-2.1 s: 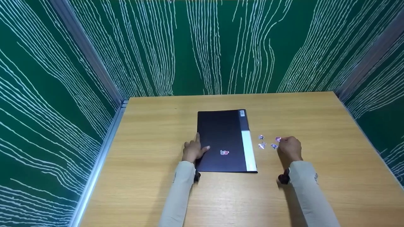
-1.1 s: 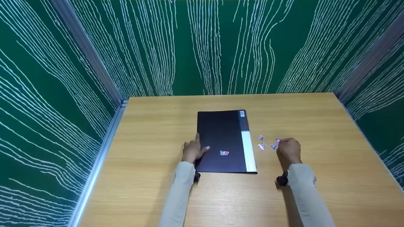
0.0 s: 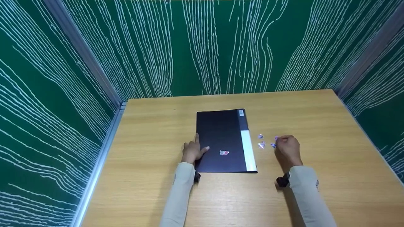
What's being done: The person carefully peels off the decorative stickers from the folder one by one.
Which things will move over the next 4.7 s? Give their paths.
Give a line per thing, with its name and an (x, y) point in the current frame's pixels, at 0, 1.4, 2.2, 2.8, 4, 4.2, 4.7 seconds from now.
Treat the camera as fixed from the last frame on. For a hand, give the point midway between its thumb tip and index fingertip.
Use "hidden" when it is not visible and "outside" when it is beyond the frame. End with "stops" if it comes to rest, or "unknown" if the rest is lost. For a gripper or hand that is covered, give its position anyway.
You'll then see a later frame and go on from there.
right hand: (286, 138) (266, 136) (264, 137) (264, 137) (256, 139) (255, 140) (253, 141)

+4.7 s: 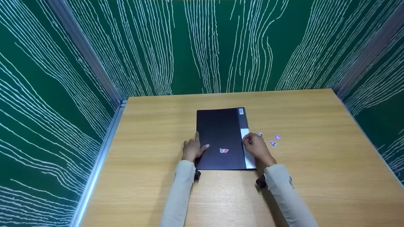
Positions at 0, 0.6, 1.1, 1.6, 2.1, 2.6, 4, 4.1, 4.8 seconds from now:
right hand: (252, 139) (249, 142) (246, 143) (242, 145) (241, 146) (239, 148) (237, 149) stops

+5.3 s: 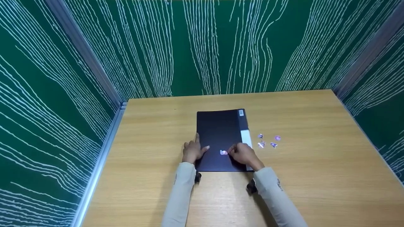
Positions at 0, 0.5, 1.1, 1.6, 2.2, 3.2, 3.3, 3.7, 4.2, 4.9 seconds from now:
pink and white cartoon sticker: (224, 152) (224, 152) (225, 152) (225, 152) (224, 152) (224, 152) (224, 152) (224, 152) (226, 150) (233, 144)
right hand: (237, 152) (239, 152) (239, 152) (239, 152) (239, 152) (239, 152) (239, 152) (239, 152) (239, 151) (246, 145)

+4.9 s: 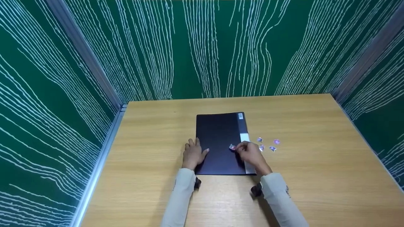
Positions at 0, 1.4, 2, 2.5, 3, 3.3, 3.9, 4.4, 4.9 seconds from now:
pink and white cartoon sticker: (232, 148) (256, 137) (263, 135) (267, 137) (268, 140) (268, 140) (268, 140) (268, 139) hidden
right hand: (246, 148) (270, 139) (277, 137) (281, 139) (281, 141) stops

